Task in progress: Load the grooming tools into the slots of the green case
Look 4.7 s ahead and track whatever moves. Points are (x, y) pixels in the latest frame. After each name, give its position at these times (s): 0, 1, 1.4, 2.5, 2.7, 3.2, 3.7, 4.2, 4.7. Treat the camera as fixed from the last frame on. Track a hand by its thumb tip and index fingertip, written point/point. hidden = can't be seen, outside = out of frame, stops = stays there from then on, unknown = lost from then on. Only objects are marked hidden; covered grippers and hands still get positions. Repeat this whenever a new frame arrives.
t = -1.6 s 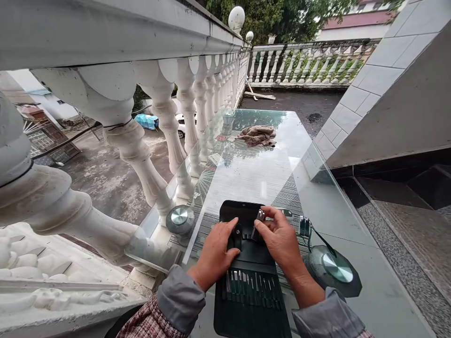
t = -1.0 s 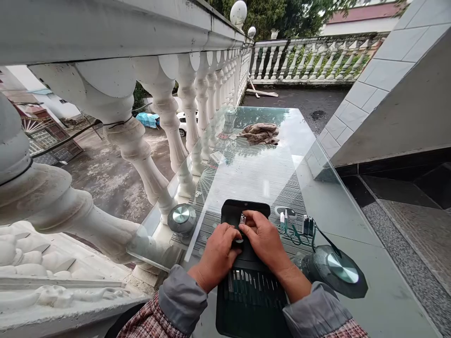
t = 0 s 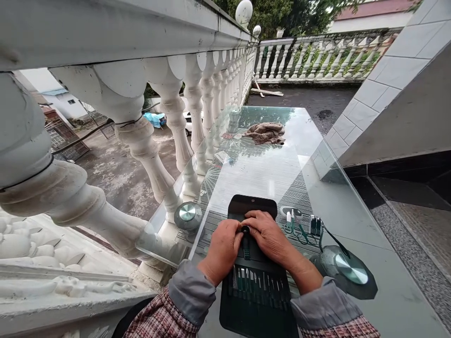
green-handled cuticle nipper: (325, 235) (325, 235) (325, 235) (331, 231) (326, 235) (279, 254) (273, 244) (272, 241) (274, 236)
left hand: (239, 233)/(244, 233) (239, 235)/(247, 231) (234, 228)/(240, 222) (233, 227)/(238, 223) (233, 228)/(239, 224) (236, 231)/(242, 227) stops
right hand: (249, 226)/(240, 228) (268, 223)/(258, 213) (341, 222)/(336, 217) (343, 233)/(342, 240) (330, 233)/(329, 238) (290, 255)/(290, 262) (286, 259)/(287, 254) (288, 255)/(285, 256) (271, 257)/(264, 253)

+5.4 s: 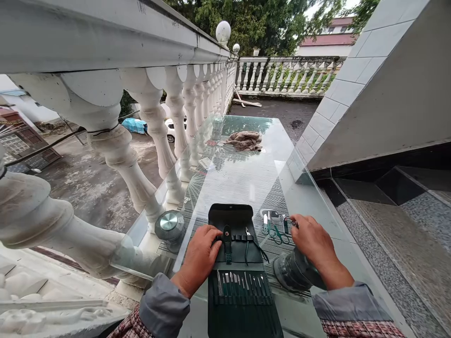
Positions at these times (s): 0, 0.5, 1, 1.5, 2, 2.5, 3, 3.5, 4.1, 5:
small nail clipper: (292, 223) (248, 224) (243, 230) (244, 236) (243, 241) stops
slim nail clipper: (285, 224) (285, 224) (285, 224) (285, 224) (285, 218) (242, 223) (238, 229) (237, 234) (237, 240) (238, 241)
right hand: (299, 227)/(291, 221) (248, 221)/(244, 214) (243, 221)/(241, 219) (248, 219)/(245, 224) (283, 220)/(282, 214) (242, 220)/(240, 213) (239, 218)/(236, 217) (238, 219)/(236, 224) (235, 222)/(233, 233) (280, 225)/(280, 230)

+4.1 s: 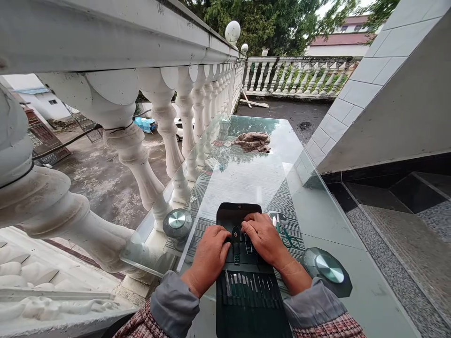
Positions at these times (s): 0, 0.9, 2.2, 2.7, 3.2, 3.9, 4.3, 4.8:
small green scissors: (290, 238) (288, 231) (252, 240) (232, 255) (248, 270) (246, 262) (244, 255) (246, 254)
left hand: (227, 243)/(233, 239) (228, 242)/(234, 238) (232, 239)/(235, 239) (225, 234)/(221, 250) (228, 234)/(231, 243) (229, 237)/(232, 245) stops
right hand: (244, 223)/(242, 234) (290, 228)/(290, 233) (264, 241)/(267, 244) (245, 268)/(235, 266) (258, 295)/(242, 286) (248, 281)/(240, 275) (250, 273)/(241, 268) (251, 268)/(247, 272)

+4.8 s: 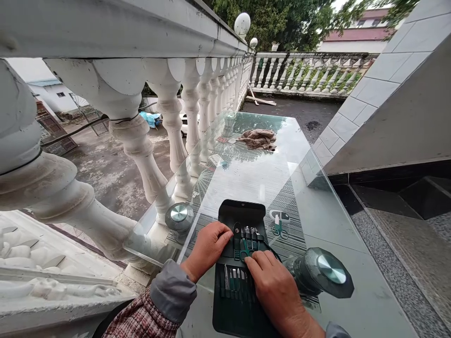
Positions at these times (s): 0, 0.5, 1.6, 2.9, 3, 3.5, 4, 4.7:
metal tweezers: (277, 223) (277, 223) (276, 221) (229, 241) (228, 243) stops
left hand: (230, 233)/(232, 239) (230, 232)/(232, 239) (230, 233)/(232, 240) (217, 226)/(221, 223) (217, 231)/(223, 226) (217, 233)/(226, 230) stops
right hand: (251, 262)/(247, 266) (273, 247)/(267, 236) (279, 221)/(280, 217) (240, 251)/(231, 251) (238, 252)/(229, 256) (233, 255)/(225, 257) stops

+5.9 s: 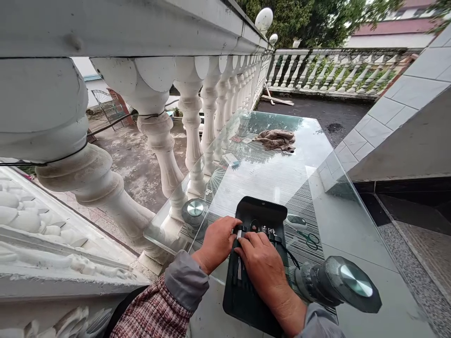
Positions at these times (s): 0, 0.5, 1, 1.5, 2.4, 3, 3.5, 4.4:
left hand: (232, 234)/(242, 226) (230, 236)/(241, 225) (230, 235)/(241, 224) (233, 240)/(242, 226) (239, 245)/(246, 226) (237, 240)/(244, 223) (240, 241)/(244, 222) (241, 240)/(243, 228)
right hand: (239, 244)/(240, 247) (240, 244)/(237, 246) (238, 243)/(236, 241) (251, 239)/(244, 232) (261, 238)/(254, 229) (261, 239)/(254, 228) (302, 234)/(301, 221) (307, 243)/(310, 242)

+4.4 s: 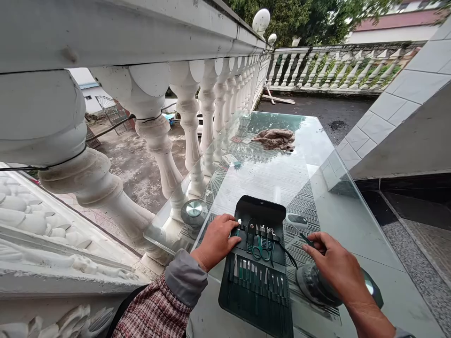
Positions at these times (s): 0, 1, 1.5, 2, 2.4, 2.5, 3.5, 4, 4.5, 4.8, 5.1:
small green scissors: (308, 241) (243, 243) (242, 244) (239, 238) (237, 242) stops
left hand: (239, 239)/(240, 228) (238, 243)/(240, 228) (237, 244)/(239, 227) (234, 238)/(239, 227) (233, 236)/(239, 226) (233, 238)/(239, 227) (232, 238)/(235, 229) (236, 241)/(237, 240) (237, 246)/(238, 245) (236, 240)/(235, 243) (233, 237)/(235, 236)
right hand: (304, 242)/(308, 241) (251, 260)/(238, 248) (250, 260)/(237, 247) (244, 254)/(237, 248) (239, 248)/(245, 246) (240, 247)/(245, 245) (259, 243)/(254, 241) (244, 250)/(242, 257) (243, 250)/(244, 259) stops

